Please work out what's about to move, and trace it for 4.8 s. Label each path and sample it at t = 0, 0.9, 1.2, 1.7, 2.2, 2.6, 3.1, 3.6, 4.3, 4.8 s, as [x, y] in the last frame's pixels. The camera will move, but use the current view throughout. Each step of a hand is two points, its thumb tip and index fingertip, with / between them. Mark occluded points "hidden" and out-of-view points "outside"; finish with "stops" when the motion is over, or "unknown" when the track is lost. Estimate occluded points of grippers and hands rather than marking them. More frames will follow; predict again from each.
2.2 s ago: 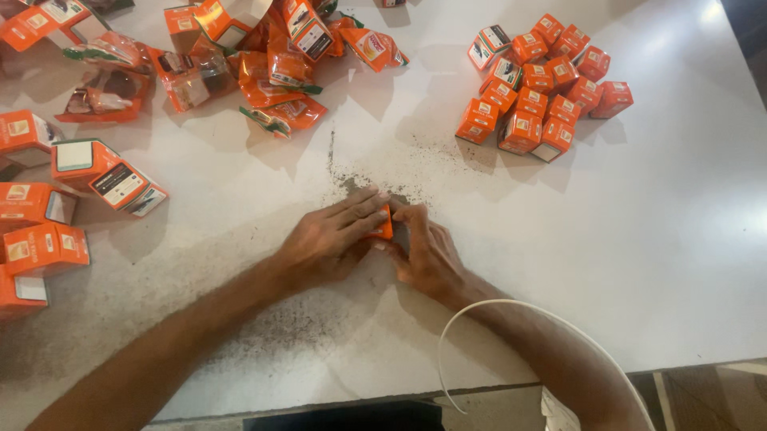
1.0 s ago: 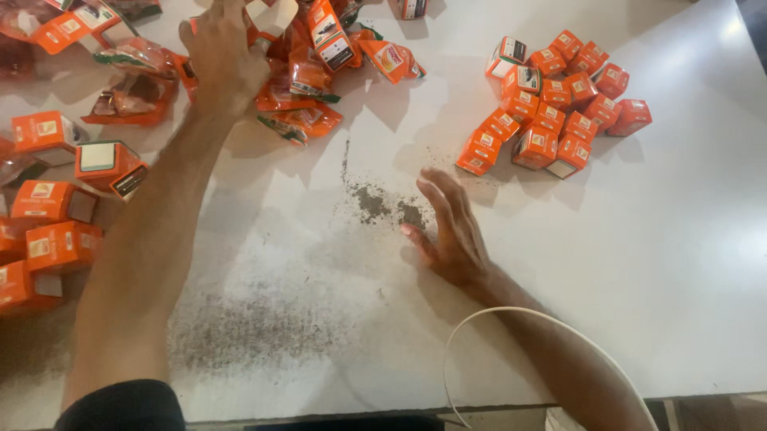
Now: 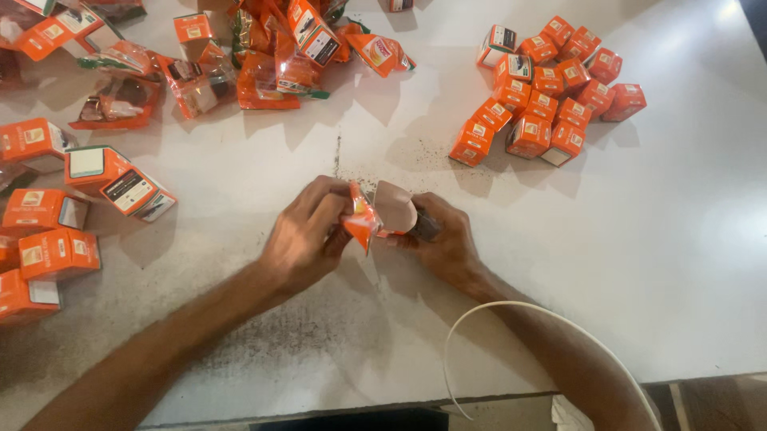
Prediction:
small orange carton: [397, 215] [386, 216] [384, 217] [380, 217] [386, 222] [396, 225] [453, 150] stops
small orange carton: [314, 34] [314, 34] [314, 34] [314, 34] [314, 34] [314, 34] [296, 17] [408, 196] [403, 215] [394, 215]
orange plastic packet: [361, 218] [389, 211] [383, 210] hidden hidden hidden hidden hidden hidden hidden
orange plastic packet: [264, 85] [264, 85] [264, 85] [264, 85] [264, 85] [264, 85] [264, 85] [264, 85] [389, 228] [390, 215]
orange plastic packet: [297, 69] [297, 69] [297, 69] [297, 69] [297, 69] [297, 69] [297, 66] [297, 63] [351, 112] [351, 112]
left hand: [355, 225]/[348, 208] [380, 211]/[371, 192] [378, 205]/[376, 204] [377, 212]/[376, 208] [380, 238]/[386, 219] [375, 245]/[377, 243] [351, 71]/[329, 25] [358, 116]/[334, 61] [390, 232]/[399, 211] [381, 206]/[371, 167]
right hand: [388, 240]/[402, 205] [383, 249]/[397, 201] [386, 247]/[389, 202] [383, 243]/[384, 210] [384, 239]/[413, 219] [389, 240]/[400, 194] [416, 208]/[437, 168] [402, 221]/[419, 175] [400, 234]/[397, 205] [384, 241]/[392, 201]

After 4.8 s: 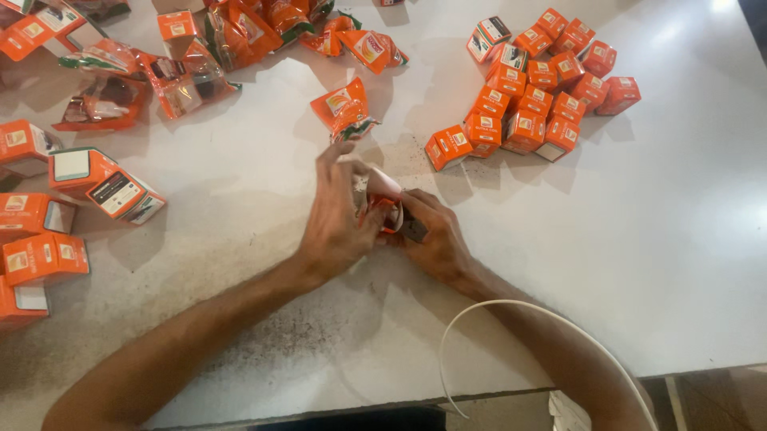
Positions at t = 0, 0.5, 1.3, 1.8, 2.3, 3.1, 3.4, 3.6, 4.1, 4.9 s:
small orange carton: [388, 213] [382, 206] [386, 210] [408, 182] [494, 122] [490, 129] stops
orange plastic packet: [344, 109] [344, 109] [344, 109] [344, 109] [344, 109] [346, 155] [383, 199] [378, 204] [375, 205] hidden
left hand: [376, 204]/[365, 165] [371, 211]/[390, 189] [375, 229]/[381, 208] [359, 188]/[359, 168] unknown
right hand: [379, 239]/[387, 198] [383, 238]/[383, 195] [380, 231]/[407, 205] [397, 202]/[411, 154] [429, 171]/[476, 123] [388, 228]/[399, 192] [385, 233]/[392, 197] [377, 237]/[386, 197] [377, 233]/[391, 195] [383, 228]/[401, 199]

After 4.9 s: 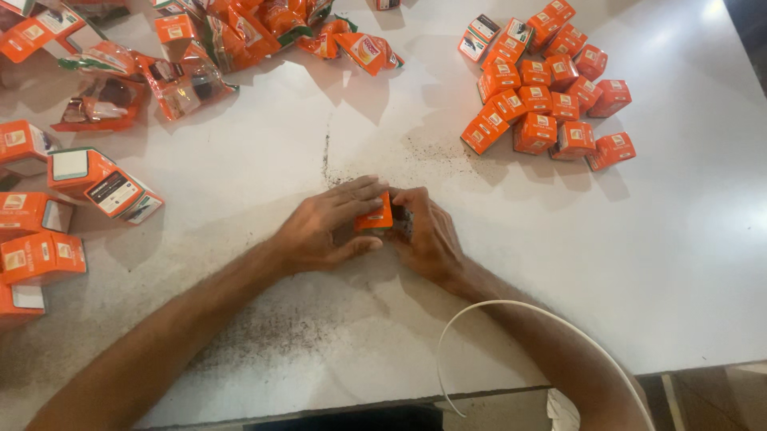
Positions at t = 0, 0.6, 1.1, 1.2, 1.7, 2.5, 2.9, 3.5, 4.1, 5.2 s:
small orange carton: [378, 212] [383, 212] [464, 96] [474, 70] stops
small orange carton: hidden [264, 91] [275, 87] [341, 126] [398, 180] [377, 204] [374, 202] [374, 202] [382, 213] [491, 131]
small orange carton: [175, 32] [175, 32] [175, 32] [175, 32] [175, 32] [175, 32] [175, 32] [175, 32] [175, 32] [152, 35]
orange plastic packet: [368, 51] [368, 51] [368, 51] [368, 51] [369, 66] [374, 208] [372, 206] [368, 205] hidden hidden
left hand: [373, 234]/[380, 203] [363, 230]/[366, 223] [290, 104]/[293, 67] [333, 129]/[351, 112] [381, 88]/[383, 61] [375, 211]/[373, 199] [366, 196]/[372, 190] [355, 196]/[361, 191] [370, 227]/[378, 209] [188, 28]/outside
right hand: [379, 229]/[398, 199] [378, 229]/[394, 193] [416, 177]/[446, 132] [397, 194]/[431, 139] [394, 206]/[412, 169] [369, 236]/[388, 200] [370, 228]/[393, 186] [373, 229]/[382, 201] [379, 225]/[408, 193] [414, 175]/[443, 133]

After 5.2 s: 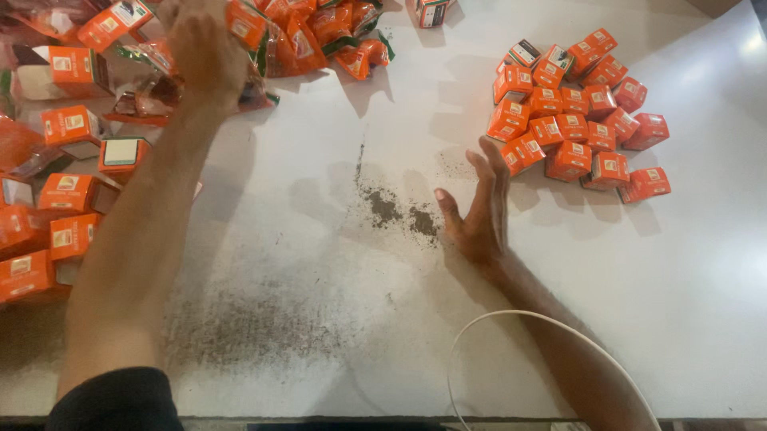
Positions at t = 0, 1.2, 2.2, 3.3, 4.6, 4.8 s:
small orange carton: [523, 153] [500, 128] stops
small orange carton: [206, 36] [407, 220] [400, 212] [402, 223] [519, 154] [519, 154]
small orange carton: hidden [237, 18] [237, 18] [237, 18] [258, 16] [438, 187]
orange and clear plastic packet: [240, 93] [398, 209] [397, 205] hidden hidden hidden
left hand: [236, 31]/[244, 4] [380, 230]/[404, 203] [399, 212]/[402, 198] [394, 232]/[407, 204] [310, 40]/[285, 13] [389, 188]/[417, 173]
right hand: [439, 189]/[472, 151] [396, 246]/[407, 217] [387, 246]/[411, 192] [390, 242]/[418, 213] [419, 208]/[437, 165] [432, 201]/[442, 159]

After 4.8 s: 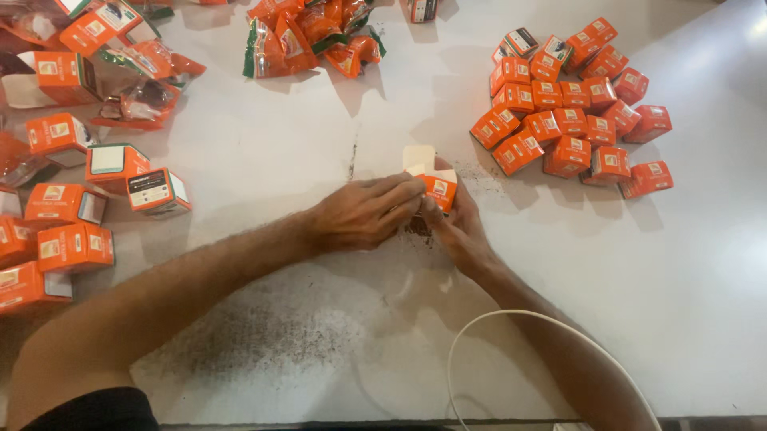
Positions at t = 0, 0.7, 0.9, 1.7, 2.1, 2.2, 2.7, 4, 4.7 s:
small orange carton: [434, 187] [408, 212] [423, 223] [406, 203] [401, 203] [398, 202] [402, 212] [484, 142] [483, 144]
orange plastic packet: [279, 49] [351, 148] [413, 230] [399, 199] [394, 201] [393, 202] hidden hidden hidden
orange plastic packet: [354, 54] [354, 54] [354, 54] [354, 54] [354, 54] [354, 54] [354, 54] hidden [372, 116]
left hand: [385, 188]/[413, 172] [353, 184]/[339, 149] [402, 228]/[403, 210] [403, 203]/[385, 177] [395, 194]/[392, 194] [382, 196]/[393, 193] [393, 202]/[408, 187] unknown
right hand: [429, 200]/[439, 156] [401, 236]/[411, 208] [399, 236]/[410, 212] [397, 235]/[406, 193] [401, 233]/[408, 192] [399, 234]/[405, 198] [397, 231]/[409, 201] [436, 196]/[469, 148] [409, 232]/[419, 185]

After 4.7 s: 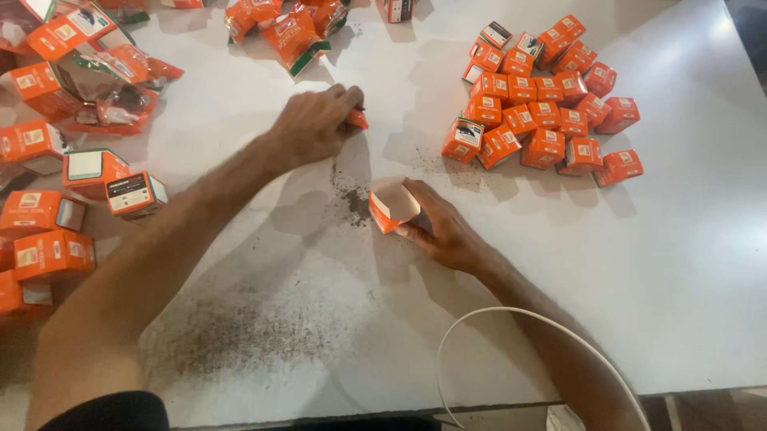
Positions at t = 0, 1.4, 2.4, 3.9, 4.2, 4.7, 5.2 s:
small orange carton: [393, 206] [384, 205] [384, 216] [483, 134] [482, 126] stops
small orange carton: hidden hidden hidden hidden [362, 39] [385, 199] [399, 225]
orange plastic packet: [354, 116] [378, 207] hidden hidden hidden hidden hidden
orange plastic packet: [296, 40] [296, 40] [296, 40] [296, 40] [296, 40] [292, 110] [377, 229]
orange plastic packet: [328, 16] [328, 16] [328, 16] [328, 16] [347, 98] [340, 104] [340, 104]
left hand: [348, 124]/[354, 98] [378, 204]/[375, 191] [376, 230]/[388, 205] unknown
right hand: [396, 229]/[403, 182] [382, 238]/[395, 193] [382, 236]/[400, 202] [439, 159]/[456, 119] [419, 167]/[428, 128] [381, 222]/[390, 186] [378, 239]/[385, 210]

